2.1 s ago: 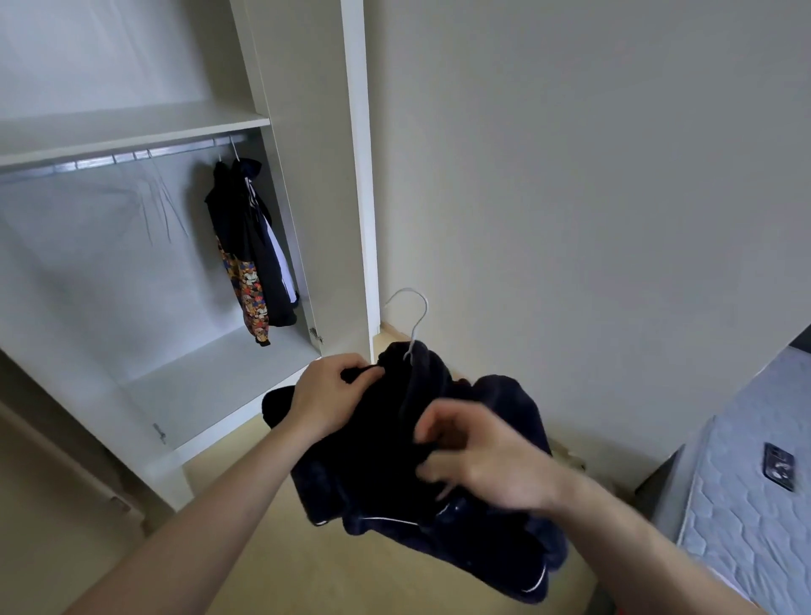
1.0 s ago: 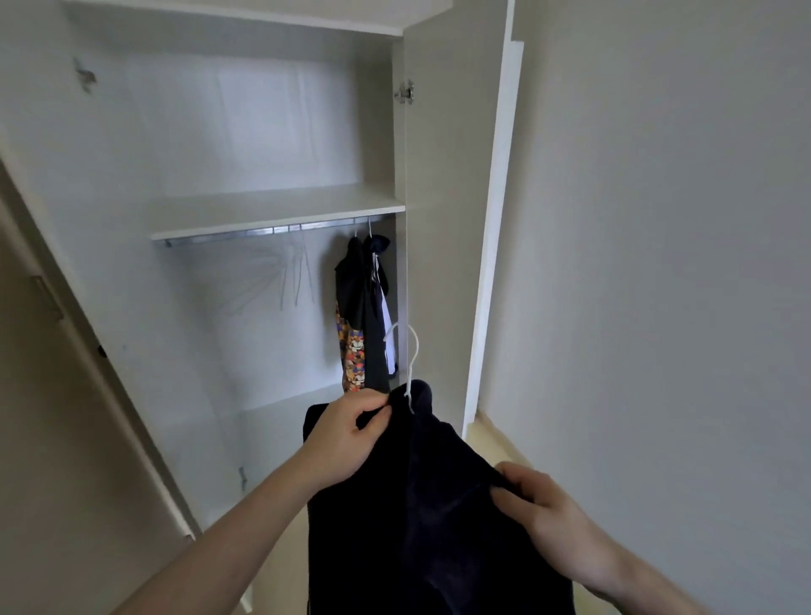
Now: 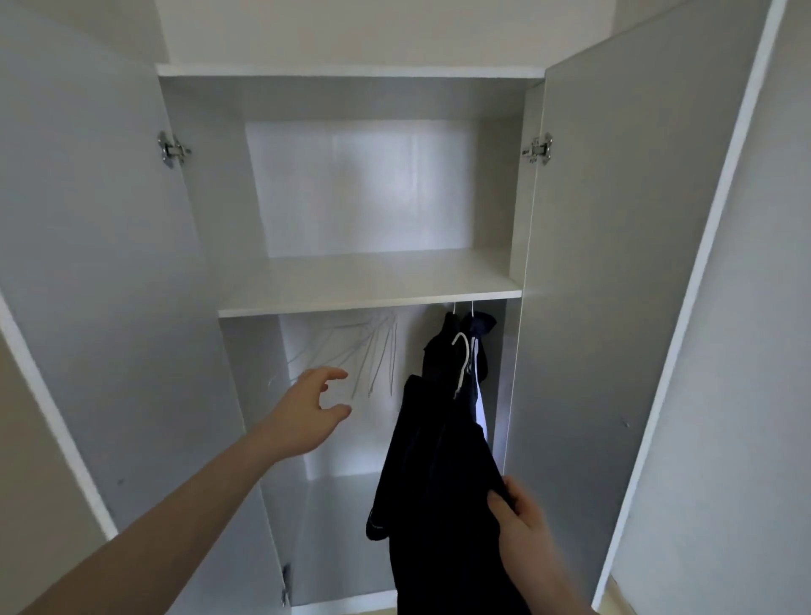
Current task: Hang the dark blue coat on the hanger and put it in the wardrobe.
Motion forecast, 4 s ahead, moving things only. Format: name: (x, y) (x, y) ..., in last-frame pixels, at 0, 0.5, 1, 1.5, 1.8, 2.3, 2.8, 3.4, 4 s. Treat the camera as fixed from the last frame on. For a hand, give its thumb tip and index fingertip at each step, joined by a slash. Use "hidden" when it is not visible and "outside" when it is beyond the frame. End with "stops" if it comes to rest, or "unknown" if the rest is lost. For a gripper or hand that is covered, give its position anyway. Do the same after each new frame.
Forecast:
dark blue coat: (444, 507) (406, 414) (420, 384) (422, 373) (414, 372) (414, 377) (411, 369) (404, 374) (404, 374)
white wire hanger: (457, 389) (417, 333) (425, 315) hidden hidden hidden hidden hidden hidden
left hand: (347, 406)/(347, 376) (349, 303)/(352, 285) (352, 290)/(344, 279) stops
right hand: (484, 491)/(469, 491) (437, 411)/(429, 409) (439, 378)/(434, 380) (438, 349)/(435, 350) (437, 341)/(436, 343) (434, 348)/(432, 350) (424, 351)/(426, 341) (395, 368)/(393, 369) (405, 360)/(398, 358)

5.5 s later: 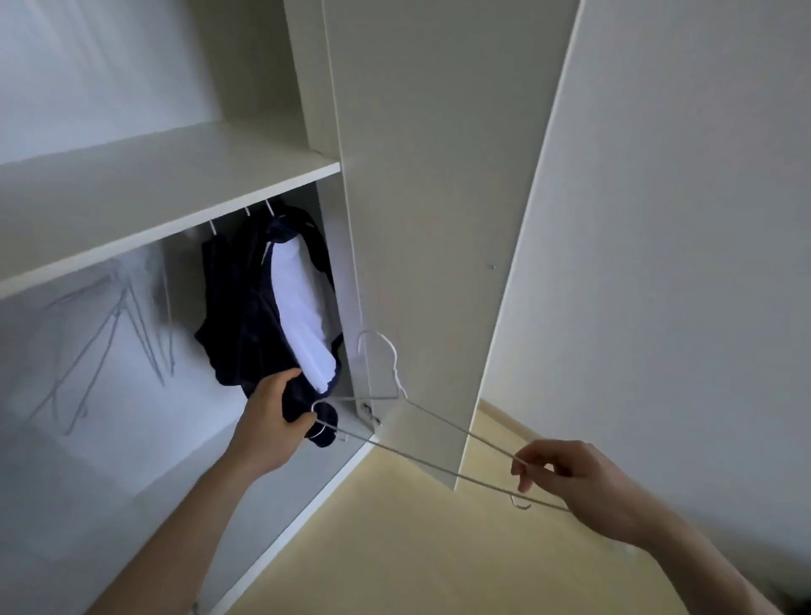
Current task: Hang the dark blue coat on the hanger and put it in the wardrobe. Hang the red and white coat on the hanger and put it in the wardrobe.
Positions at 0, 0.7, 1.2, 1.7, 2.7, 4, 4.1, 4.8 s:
white wire hanger: (412, 431) outside outside hidden outside hidden outside hidden
left hand: (312, 413)/(299, 371) outside outside outside outside unknown
right hand: (522, 460)/(513, 471) outside unknown

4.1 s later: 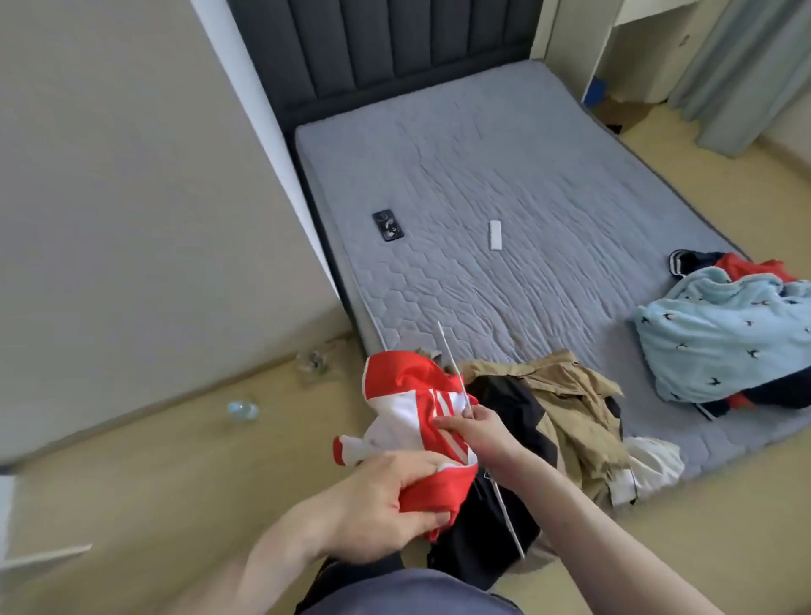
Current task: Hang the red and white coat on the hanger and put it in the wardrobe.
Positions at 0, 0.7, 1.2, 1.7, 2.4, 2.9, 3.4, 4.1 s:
white wire hanger: (479, 437) (327, 529) outside outside outside outside outside outside
red and white coat: (412, 425) (350, 605) outside outside outside outside outside outside
left hand: (451, 512)/(465, 480) outside/(305, 609) outside outside outside outside outside outside
right hand: (431, 423)/(442, 432) (351, 572)/(348, 549) outside outside outside outside outside outside

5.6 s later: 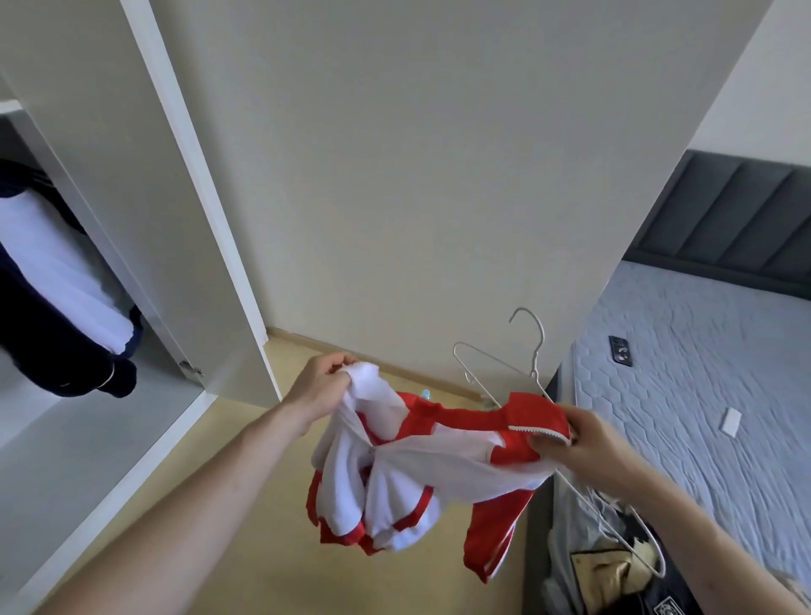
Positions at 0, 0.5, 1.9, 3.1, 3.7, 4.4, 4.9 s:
white wire hanger: (539, 412) (504, 383) (475, 386) (466, 371) (475, 388) (499, 324) (488, 296)
red and white coat: (424, 463) (426, 488) (312, 396) (399, 394) (411, 417) (405, 365) (384, 361)
left hand: (346, 377)/(361, 377) (357, 489)/(329, 484) (304, 292)/(294, 302) (415, 326)/(379, 323) (451, 371)/(425, 366) (425, 244)/(411, 252) (408, 201)/(397, 208)
right hand: (529, 441)/(524, 426) (504, 411)/(494, 402) (515, 380)/(492, 390) (493, 356)/(481, 371) (486, 364)/(487, 405) (599, 358)/(559, 356) (484, 423)/(485, 441)

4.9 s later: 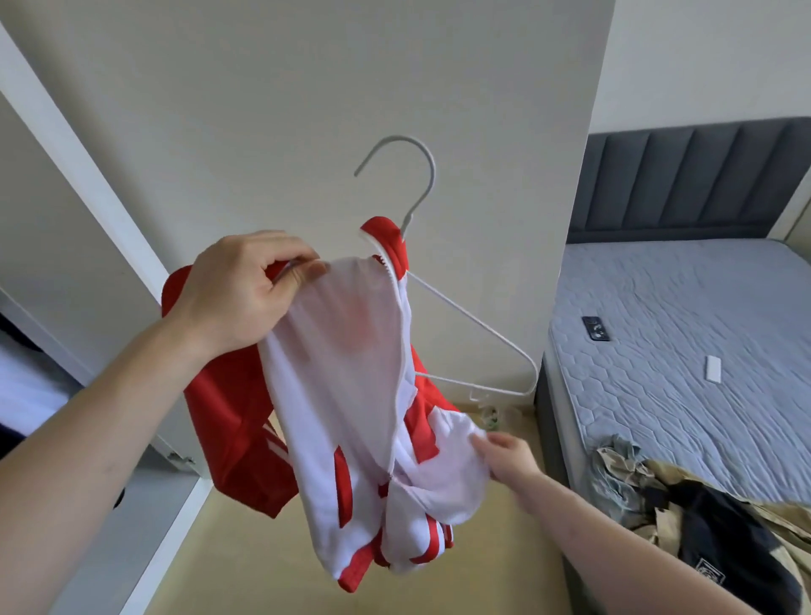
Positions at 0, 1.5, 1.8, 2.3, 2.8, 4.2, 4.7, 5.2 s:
white wire hanger: (418, 323) (481, 321) (556, 297) outside (766, 388) (615, 433) stops
red and white coat: (348, 406) (466, 422) (545, 394) (753, 441) (786, 483) (705, 532) (703, 529) (703, 524)
left hand: (321, 259)/(315, 266) (456, 356)/(416, 376) (537, 334)/(490, 352) (805, 377)/(793, 396) (760, 406)/(763, 416) (686, 538)/(675, 535) (662, 514)/(658, 515) (607, 449)/(612, 449)
right hand: (468, 438)/(474, 455) (498, 415)/(494, 397) (551, 498)/(556, 482) outside/(805, 525) outside (690, 554)/(691, 552) (688, 554)/(688, 551) (685, 549)/(692, 548)

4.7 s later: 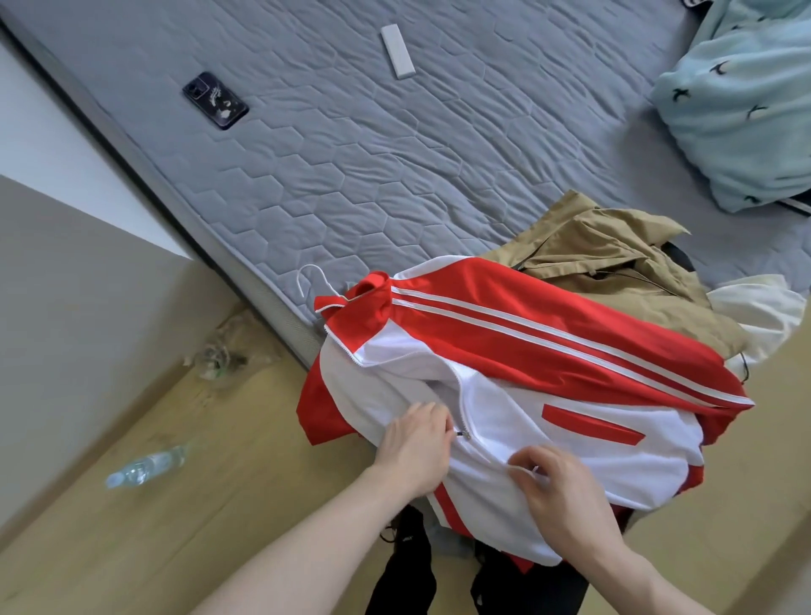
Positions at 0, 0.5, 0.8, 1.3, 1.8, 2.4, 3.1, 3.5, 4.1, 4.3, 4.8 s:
white wire hanger: (340, 295) (340, 295) (340, 295) (348, 312) hidden hidden hidden hidden hidden hidden hidden
red and white coat: (507, 399) (504, 397) (509, 402) (466, 410) hidden hidden hidden hidden hidden hidden hidden
left hand: (452, 423)/(449, 428) (338, 357)/(347, 343) (339, 357)/(313, 356) (306, 396)/(307, 422) unknown
right hand: (510, 470)/(510, 479) (506, 488)/(515, 497) (484, 461)/(487, 441) (475, 420)/(477, 363) unknown

